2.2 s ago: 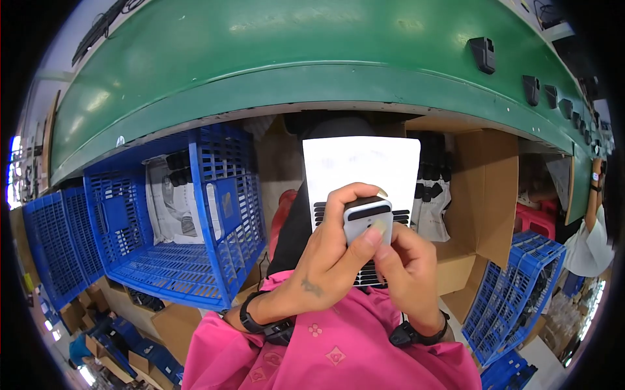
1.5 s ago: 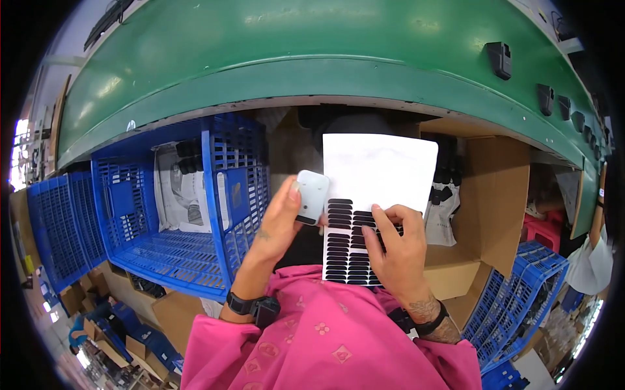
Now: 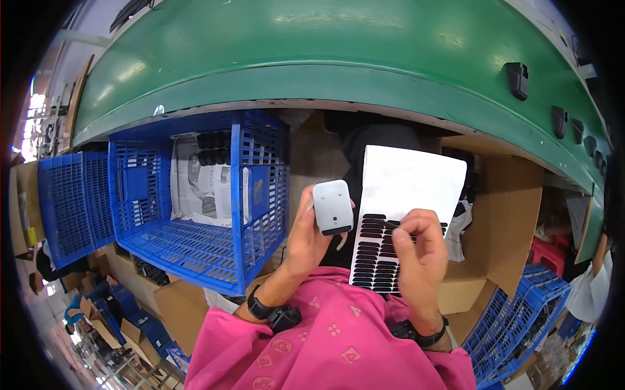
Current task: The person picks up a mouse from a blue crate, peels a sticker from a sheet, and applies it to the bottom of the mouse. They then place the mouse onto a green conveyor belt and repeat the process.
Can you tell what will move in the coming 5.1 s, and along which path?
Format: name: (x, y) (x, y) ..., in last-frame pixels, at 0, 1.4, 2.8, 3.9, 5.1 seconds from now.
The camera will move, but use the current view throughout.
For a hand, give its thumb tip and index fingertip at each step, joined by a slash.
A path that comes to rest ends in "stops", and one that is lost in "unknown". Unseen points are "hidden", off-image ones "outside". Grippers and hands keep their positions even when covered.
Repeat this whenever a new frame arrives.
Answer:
black mouse with gray underside: (332, 207) (407, 244) (401, 243) (363, 235) (255, 177)
black mouse foot sticker: (394, 225) hidden (409, 238) (370, 214) hidden
left hand: (315, 204)/(337, 184) (404, 261)/(412, 219) (404, 259)/(406, 215) (359, 235)/(357, 195) (262, 175)/(255, 177)

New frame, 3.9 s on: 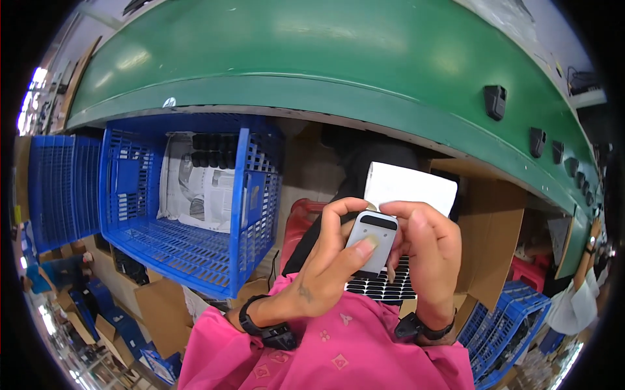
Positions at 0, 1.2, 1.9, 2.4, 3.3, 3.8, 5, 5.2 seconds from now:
black mouse with gray underside: (371, 241) (246, 183) hidden hidden hidden hidden hidden hidden
black mouse with gray underside: (495, 101) (495, 101) (494, 103) (360, 247) (377, 211) (404, 238) (419, 257) (420, 257)
black mouse foot sticker: hidden hidden hidden hidden (414, 236) (435, 255) (429, 255) (428, 255)
left hand: (370, 240)/(364, 205) (253, 182)/(245, 183) (217, 170)/(215, 169) (377, 252)/(387, 216) (390, 213)/(388, 189) (412, 250)/(413, 214) (418, 273)/(424, 231) (417, 272)/(424, 231)
right hand: (405, 217)/(389, 214) (362, 121)/(335, 68) (488, 101)/(510, 99) (375, 263)/(374, 242) (417, 242)/(422, 242) (450, 259)/(453, 259) stops

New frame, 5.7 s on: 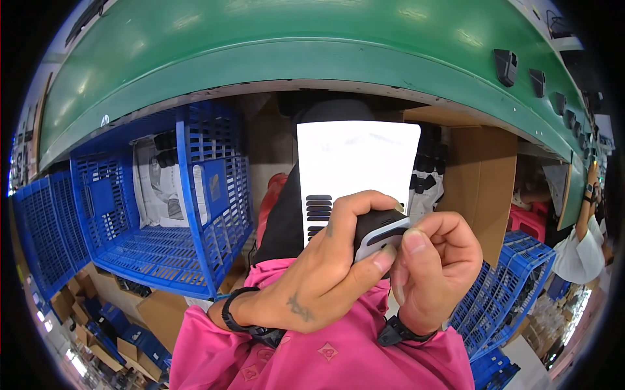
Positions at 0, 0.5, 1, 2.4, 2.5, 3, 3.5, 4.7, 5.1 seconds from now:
black mouse with gray underside: (380, 235) (367, 231) (367, 225) (378, 227) (388, 243) (392, 247) (391, 246) (384, 251) (378, 250)
black mouse foot sticker: (386, 236) (370, 222) hidden hidden hidden hidden hidden hidden hidden
black mouse foot sticker: hidden hidden hidden (402, 236) (405, 244) (404, 249) hidden (391, 251) (383, 245)
left hand: (386, 255)/(384, 200) (373, 245)/(371, 194) (377, 248)/(382, 167) (383, 241)/(388, 195) (390, 267)/(399, 212) (392, 274)/(400, 214) (391, 274)/(398, 214) (390, 274)/(389, 213) (385, 274)/(386, 213)
right hand: (414, 236)/(419, 230) (421, 213)/(426, 218) (386, 231)/(388, 211) (428, 238)/(429, 233) (431, 247)/(431, 240) (432, 253)/(432, 245) unknown

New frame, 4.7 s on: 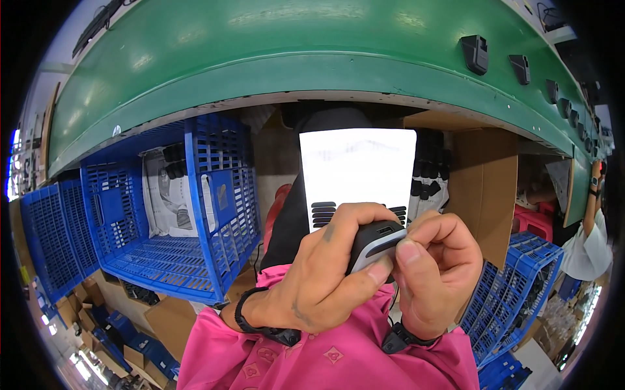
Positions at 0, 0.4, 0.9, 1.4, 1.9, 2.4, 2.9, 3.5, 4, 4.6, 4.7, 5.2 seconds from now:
black mouse with gray underside: (377, 248) (371, 247) (362, 244) (255, 219) (203, 184) (213, 184) hidden hidden hidden hidden hidden hidden
black mouse with gray underside: (475, 54) (475, 54) (475, 54) (475, 54) (475, 54) (475, 54) (475, 54) (432, 65) (351, 194) (345, 184) (342, 183) (368, 218)
black mouse foot sticker: (383, 247) (375, 241) (370, 221) hidden hidden hidden hidden hidden hidden hidden hidden hidden
black mouse foot sticker: hidden hidden hidden hidden hidden hidden hidden hidden hidden (373, 205) (375, 207) (391, 225)
left hand: (383, 269)/(381, 211) (378, 269)/(379, 212) (361, 252)/(361, 176) (253, 235)/(198, 168) (208, 182)/(201, 186) (215, 186)/(210, 187) (216, 190)/(216, 191) (208, 214)/(201, 179) (365, 188)/(357, 165) (356, 200)/(349, 154) (357, 197)/(349, 152) (384, 245)/(383, 189)
right hand: (407, 247)/(415, 235) (407, 239)/(417, 229) (404, 213)/(382, 209) (272, 160)/(261, 166) (277, 95)/(236, 50) (287, 96)/(238, 52) (254, 124)/(223, 66) (460, 90)/(444, 65) (385, 223)/(400, 206) (387, 212)/(390, 210) (399, 214)/(401, 215) (413, 228)/(417, 226)

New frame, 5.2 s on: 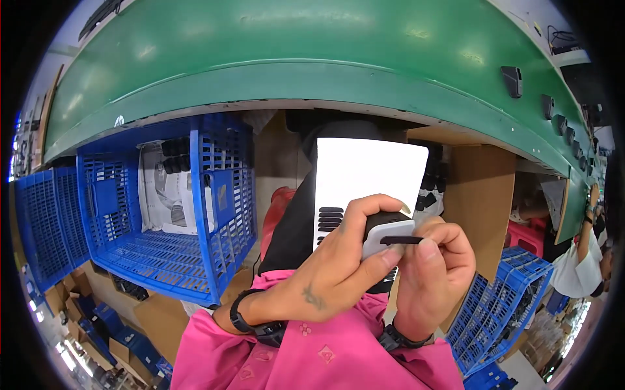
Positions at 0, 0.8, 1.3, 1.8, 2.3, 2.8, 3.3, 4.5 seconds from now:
black mouse with gray underside: (388, 235) (385, 234) (382, 236) (375, 236) (359, 227) (377, 216) (314, 229) (344, 245)
black mouse foot sticker: (401, 240) (392, 235) (386, 234) (378, 234) (359, 216) hidden hidden hidden
left hand: (392, 257)/(393, 204) (391, 256)/(388, 200) (387, 254)/(384, 202) (380, 256)/(376, 201) (368, 239)/(361, 192) (380, 228)/(385, 181) (313, 228)/(325, 215) (351, 257)/(351, 213)
right hand: (422, 244)/(426, 242) (415, 241)/(419, 236) (415, 235)/(414, 236) (403, 233)/(408, 233) (405, 234)/(402, 232) (394, 226)/(400, 206) (346, 226)/(351, 209) (413, 245)/(411, 248)

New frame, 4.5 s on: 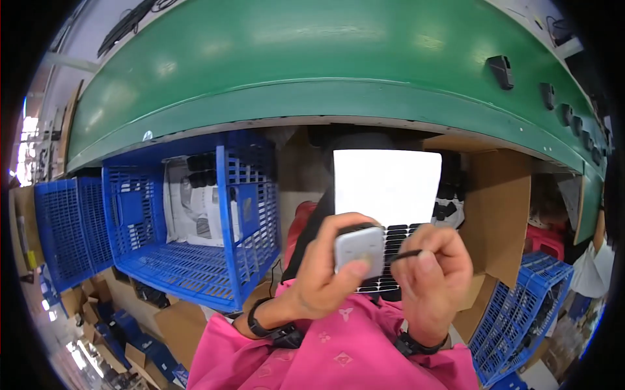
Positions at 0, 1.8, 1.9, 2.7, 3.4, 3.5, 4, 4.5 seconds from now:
black mouse with gray underside: (358, 251) (379, 254) (380, 254) (370, 248) (346, 207) (327, 206) (266, 177) (164, 197)
black mouse foot sticker: (406, 254) (386, 249) (385, 249) (374, 234) hidden hidden hidden hidden
left hand: (364, 261)/(365, 220) (383, 271)/(383, 227) (382, 271)/(382, 227) (372, 253)/(375, 220) (357, 234)/(346, 184) (343, 227)/(325, 183) (253, 204)/(246, 161) (157, 189)/(158, 179)
right hand: (422, 247)/(421, 250) (410, 253)/(417, 248) (408, 255)/(416, 247) (415, 225)/(398, 221) (368, 189)/(366, 189) (357, 185)/(357, 186) (292, 151)/(288, 169) (206, 146)/(184, 109)

